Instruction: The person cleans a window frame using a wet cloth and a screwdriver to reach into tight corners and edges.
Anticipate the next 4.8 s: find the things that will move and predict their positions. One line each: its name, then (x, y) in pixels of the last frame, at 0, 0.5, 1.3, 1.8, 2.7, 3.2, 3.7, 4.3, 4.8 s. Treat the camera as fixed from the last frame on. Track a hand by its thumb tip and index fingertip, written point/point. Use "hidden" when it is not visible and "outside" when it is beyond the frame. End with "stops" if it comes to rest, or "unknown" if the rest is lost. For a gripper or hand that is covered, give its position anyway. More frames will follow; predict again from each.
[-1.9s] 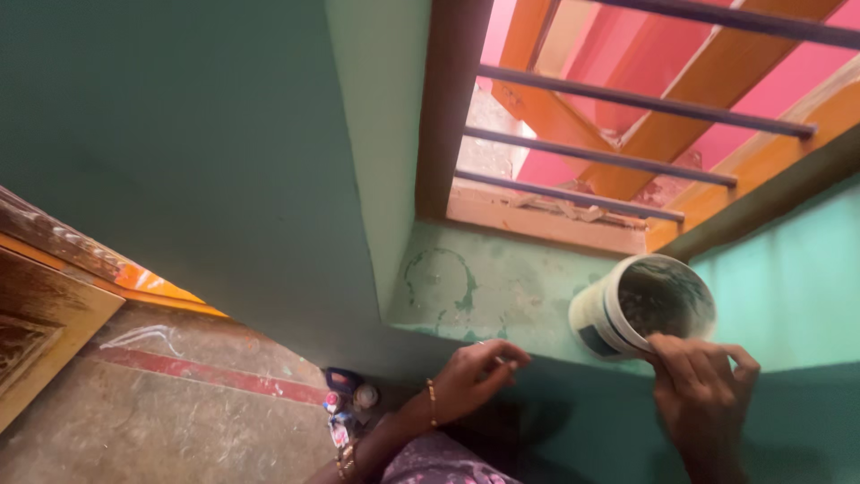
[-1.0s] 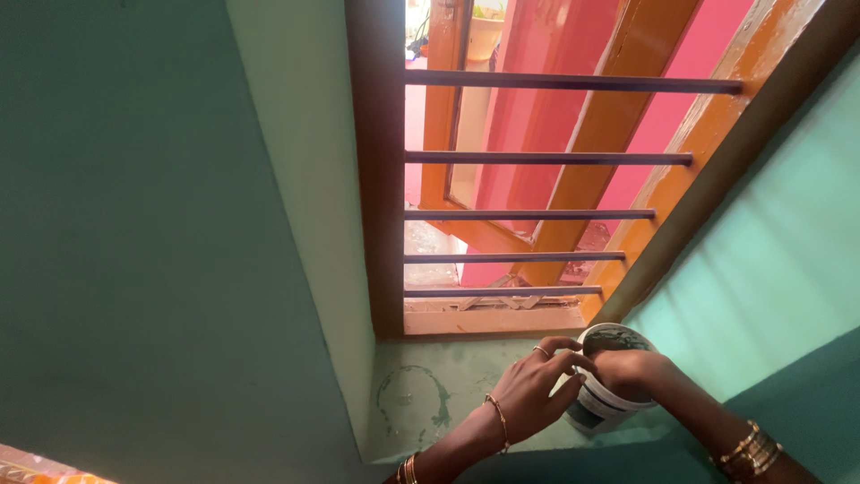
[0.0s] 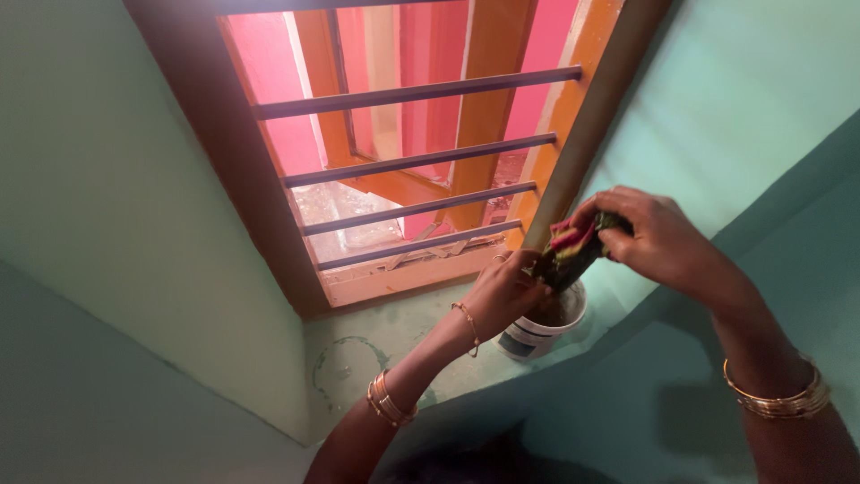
green and red patterned cloth: (571, 250) (578, 242) (548, 271) (548, 273) (581, 237) (568, 238) (587, 232) (587, 220) (539, 250)
left hand: (548, 288)/(541, 255) (552, 272)/(561, 248) (540, 254)/(550, 252) (547, 258)/(561, 260) (570, 229)/(570, 208) (560, 200)/(563, 208) (562, 193)/(557, 184) (586, 227)/(568, 196) (530, 158)/(522, 156)
right hand: (610, 235)/(581, 218) (622, 224)/(587, 214) (542, 266)/(554, 251) (533, 281)/(558, 261) (604, 219)/(614, 185) (617, 207)/(625, 185) (638, 177)/(624, 183) (646, 175)/(619, 168) (565, 250)/(551, 222)

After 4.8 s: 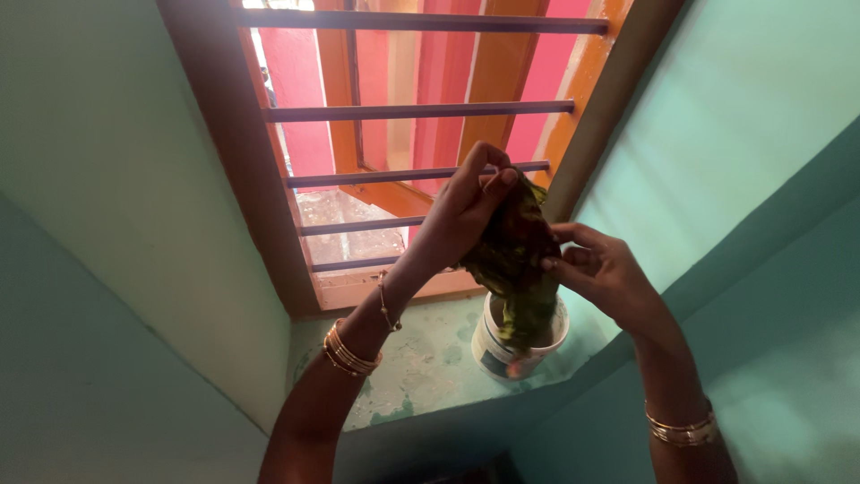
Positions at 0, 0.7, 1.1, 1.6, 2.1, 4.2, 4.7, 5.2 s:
green and red patterned cloth: (519, 262) (503, 303) (604, 109) outside outside hidden hidden (573, 135)
left hand: (511, 172)/(506, 170) (530, 187)/(524, 184) (509, 38)/(514, 15) outside outside unknown
right hand: (545, 265)/(535, 238) (511, 278)/(498, 263) (599, 97)/(631, 51) outside outside unknown

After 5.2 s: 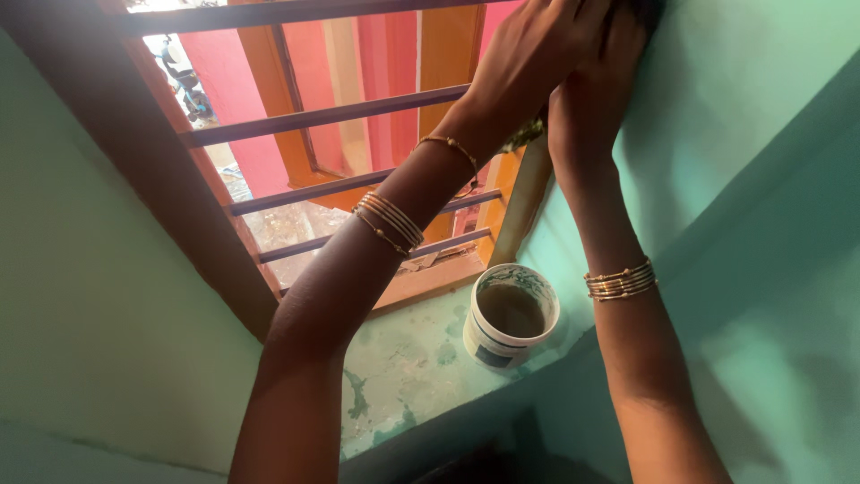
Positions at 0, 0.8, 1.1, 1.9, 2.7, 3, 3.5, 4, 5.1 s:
white plastic bucket: (511, 316) (511, 316) (504, 310) (421, 336) (371, 361) stops
green and red patterned cloth: (532, 126) (543, 92) (547, 81) (506, 83) (522, 150) (564, 78) outside (529, 105) (544, 81)
right hand: (557, 40)/outside (514, 171)/(537, 147) (472, 343)/(489, 321) (422, 379)/(417, 364) (512, 211)/(564, 166) (529, 119)/(573, 79) (569, 20)/outside (515, 145)/(527, 117) (526, 107)/(538, 78)

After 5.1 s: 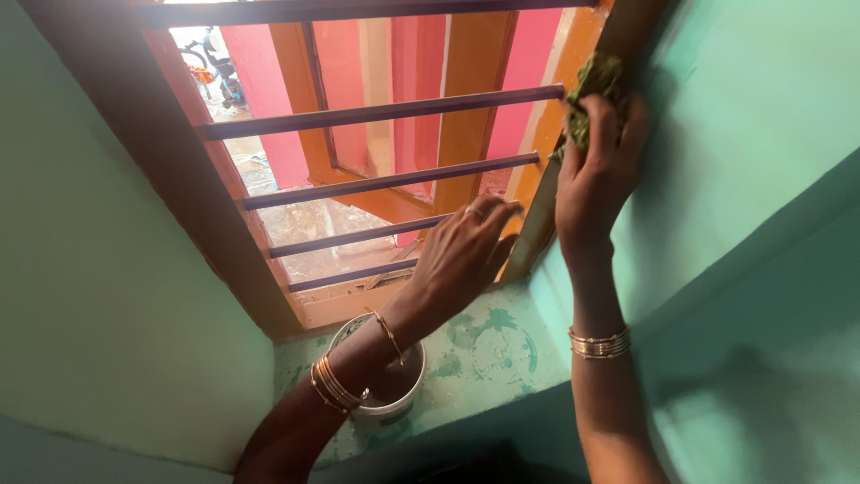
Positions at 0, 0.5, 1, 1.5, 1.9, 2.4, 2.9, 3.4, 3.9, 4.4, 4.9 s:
green and red patterned cloth: (593, 101) (569, 157) (587, 125) (558, 188) (547, 210) (570, 174) (552, 223) (531, 264) (541, 245) (576, 212) (554, 259)
left hand: (516, 236)/(516, 209) (573, 141)/(593, 114) (586, 105)/(609, 74) (557, 169)/(572, 153) (539, 194)/(553, 184) (567, 145)/(571, 143) (546, 198)/(546, 196) (528, 242)/(526, 241) (540, 223)/(547, 217) (567, 179)/(566, 180) (544, 231)/(540, 235)
right hand: (569, 126)/(587, 98) (552, 166)/(573, 129) (569, 127)/(593, 91) (546, 189)/(561, 166) (535, 211)/(549, 189) (549, 180)/(577, 149) (539, 219)/(554, 193) (517, 262)/(533, 235) (525, 241)/(549, 216) (552, 214)/(569, 179) (539, 251)/(546, 236)

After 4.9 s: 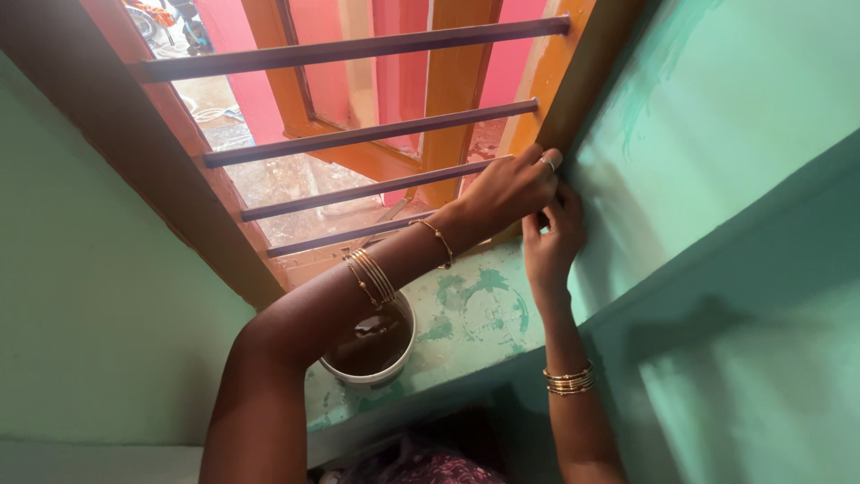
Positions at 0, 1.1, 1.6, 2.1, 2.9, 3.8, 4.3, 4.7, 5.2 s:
white plastic bucket: (370, 340) (370, 340) (370, 340) (370, 340) (349, 323) (408, 312) (533, 282) (542, 286) (523, 282)
green and red patterned cloth: (544, 211) (510, 242) (494, 249) (455, 255) (405, 255) (482, 255) (575, 271) (456, 277) (248, 319)
left hand: (533, 182)/(529, 186) (497, 241)/(497, 238) (482, 244)/(482, 244) (444, 259)/(455, 237) (429, 344)/(400, 305) (432, 357)/(428, 351) (517, 329)/(522, 315) (484, 317)/(476, 290) (250, 367)/(203, 343)
right hand: (528, 204)/(536, 187) (492, 242)/(501, 227) (484, 253)/(484, 245) (449, 263)/(444, 254) (404, 281)/(399, 268) (513, 257)/(510, 223) (578, 285)/(609, 241) (460, 293)/(472, 246) (247, 314)/(238, 274)

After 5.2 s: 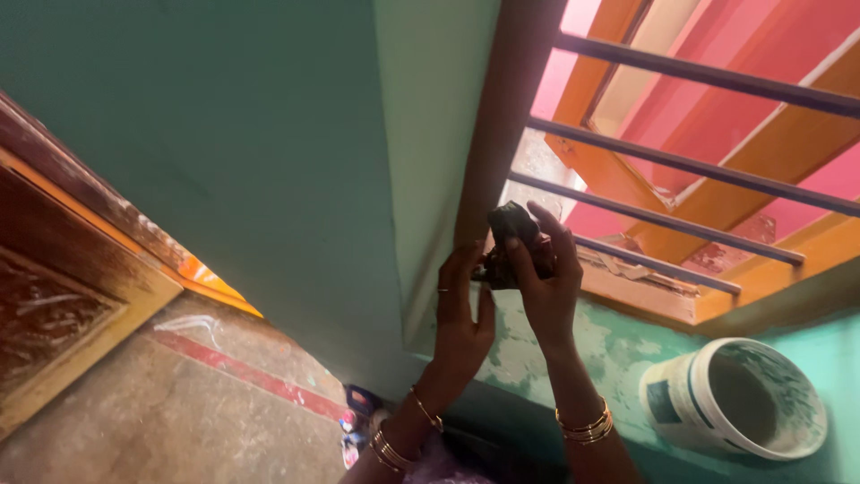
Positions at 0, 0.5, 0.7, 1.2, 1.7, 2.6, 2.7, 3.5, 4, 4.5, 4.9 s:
green and red patterned cloth: (512, 247) (481, 181) (484, 173) (509, 101) (489, 139) (481, 138) (478, 152) (473, 220) (466, 237) (467, 252) (467, 256)
left hand: (486, 284)/(479, 243) (475, 243)/(459, 202) (485, 247)/(473, 208) (481, 252)/(476, 217) (483, 259)/(483, 232) (510, 304)/(516, 298) (511, 306)/(516, 300) (521, 311)/(525, 310) (523, 315)/(522, 310) (518, 312)/(521, 309) (516, 309)/(517, 303)
right hand: (514, 243)/(533, 208) (469, 187)/(472, 161) (476, 169)/(472, 143) (507, 72)/(512, 33) (484, 139)/(482, 111) (482, 118)/(484, 83) (475, 135)/(479, 101) (479, 229)/(468, 198) (467, 248)/(457, 223) (478, 275)/(472, 266) (478, 283)/(472, 261)

